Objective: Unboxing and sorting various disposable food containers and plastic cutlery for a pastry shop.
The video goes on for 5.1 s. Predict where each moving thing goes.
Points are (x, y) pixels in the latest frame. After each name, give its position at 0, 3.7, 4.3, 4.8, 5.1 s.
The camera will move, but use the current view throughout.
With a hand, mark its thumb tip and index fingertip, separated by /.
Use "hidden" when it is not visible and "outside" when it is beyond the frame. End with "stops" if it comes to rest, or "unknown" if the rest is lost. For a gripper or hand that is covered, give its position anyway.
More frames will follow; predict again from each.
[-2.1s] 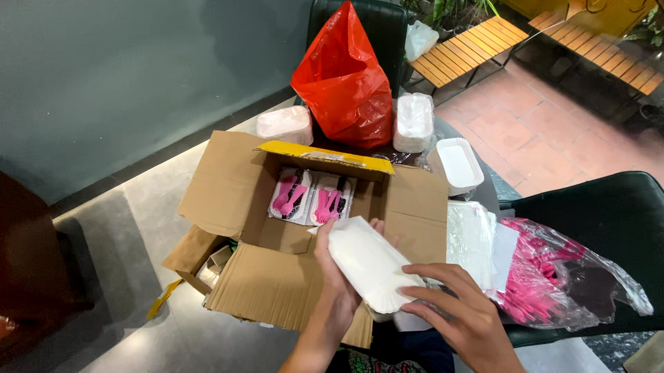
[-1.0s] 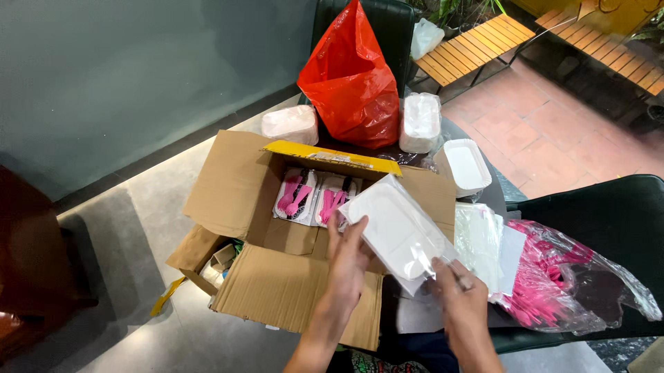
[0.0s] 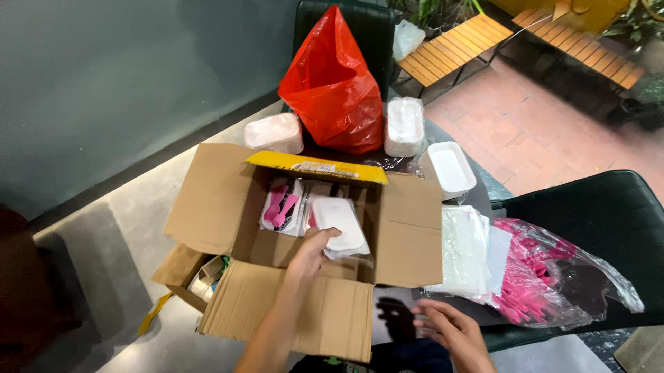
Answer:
white paper trays in clear sleeve: (339, 226) (350, 214) (350, 214) (354, 224) (357, 222)
black plastic cake knife: hidden (320, 75) (389, 256) (445, 265) (456, 266)
left hand: (339, 232)/(331, 225) (308, 83)/(307, 82) (368, 245)/(369, 241) (343, 228)/(331, 224) (352, 224)/(341, 221)

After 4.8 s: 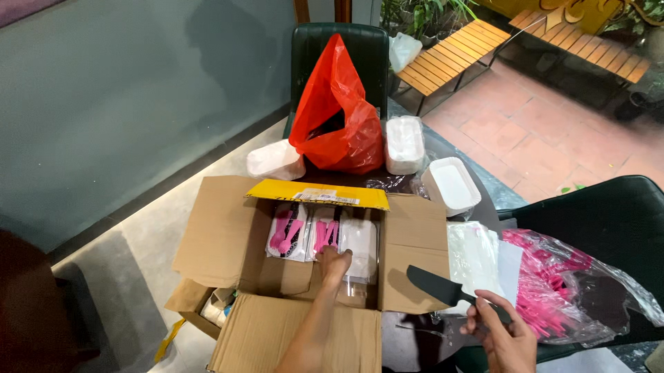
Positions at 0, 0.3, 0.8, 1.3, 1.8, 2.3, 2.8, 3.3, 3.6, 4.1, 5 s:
white paper trays in clear sleeve: (359, 250) (362, 247) (321, 268) (328, 252) (345, 272) (364, 270) (376, 269) (379, 280) (382, 281) (381, 277) (343, 257)
black plastic cake knife: (452, 293) (464, 295) (456, 287) (405, 319) (414, 354) (422, 333) (380, 266) (379, 270) (384, 272) (384, 265) (349, 250)
left hand: (349, 253)/(336, 249) (357, 249)/(347, 246) (319, 275)/(323, 258) (269, 233)/(332, 188) (296, 242)/(323, 250) (315, 244)/(359, 256) (327, 232)/(367, 231) (346, 229)/(368, 231) (355, 230)/(382, 236) (356, 230)/(395, 240) (343, 242)/(324, 233)
right hand: (478, 302)/(473, 292) (484, 310)/(480, 304) (471, 306)/(470, 297) (418, 330)/(414, 323) outside (438, 368)/(436, 357) (407, 343)/(417, 330) (409, 325)/(401, 305) (407, 325)/(401, 306) (400, 319)/(403, 295) (471, 347)/(468, 334)

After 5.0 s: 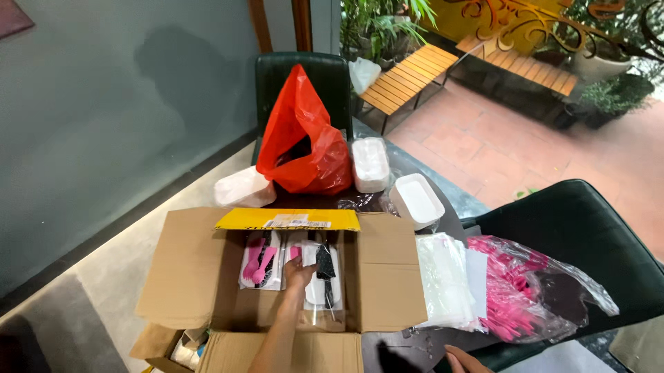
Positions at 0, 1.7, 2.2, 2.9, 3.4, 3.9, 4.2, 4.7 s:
bunch of pink plastic forks: hidden hidden hidden (529, 293) (576, 296) (470, 270) (405, 262) (409, 268)
right hand: (450, 355)/(447, 343) (508, 318)/(510, 311) (512, 319)/(508, 309) (537, 299)/(532, 291) (574, 296)/(572, 291) (470, 274)/(464, 262) (404, 265)/(398, 255) (408, 269)/(401, 264)

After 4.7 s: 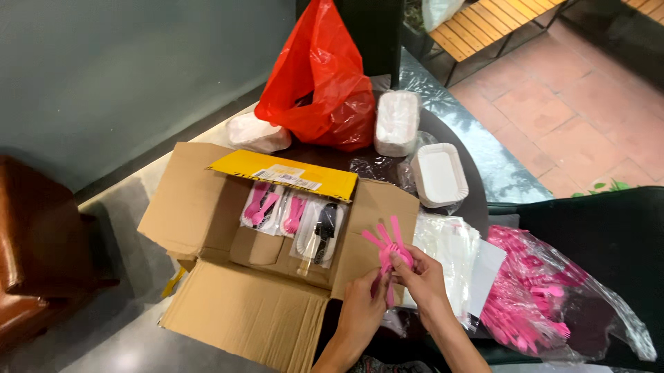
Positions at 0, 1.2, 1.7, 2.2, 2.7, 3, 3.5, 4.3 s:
bunch of pink plastic forks: (392, 254) (404, 259) (406, 259) (407, 259) (411, 266) (410, 264) (408, 264) (400, 258)
left hand: (388, 273)/(390, 289) (388, 279)/(399, 281) (392, 275)/(405, 285) (391, 275)/(401, 287) (402, 280)/(406, 302) (399, 277)/(402, 299) (397, 278)/(407, 293) (386, 278)/(399, 271)
right hand: (391, 255)/(388, 246) (419, 259)/(416, 252) (422, 263)/(418, 252) (423, 264)/(417, 255) (422, 268)/(417, 261) (422, 271)/(418, 261) (416, 267)/(416, 258) (412, 266)/(410, 258)

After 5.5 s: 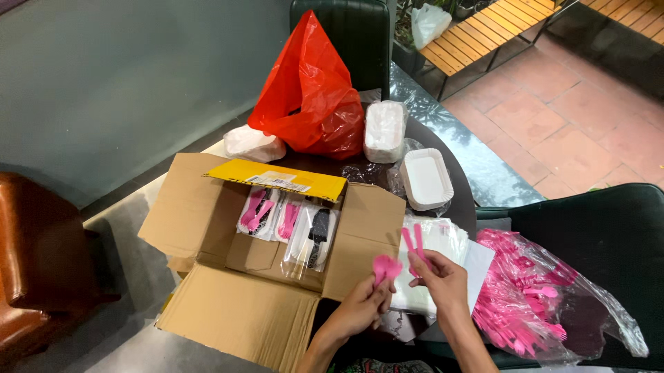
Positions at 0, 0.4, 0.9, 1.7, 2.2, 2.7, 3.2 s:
bunch of pink plastic forks: (398, 263) (385, 262) (380, 262) (398, 261) (382, 267) stops
left hand: (388, 282)/(392, 293) (373, 265)/(380, 280) (371, 262)/(381, 260) (381, 294)/(382, 277) (381, 269)/(386, 285) (383, 269)/(393, 283) (383, 267)/(395, 275)
right hand: (409, 257)/(409, 254) (399, 263)/(397, 269) (397, 267)/(393, 267) (404, 246)/(395, 257) (421, 252)/(416, 248) (397, 269)/(402, 258) (388, 278)/(388, 278)

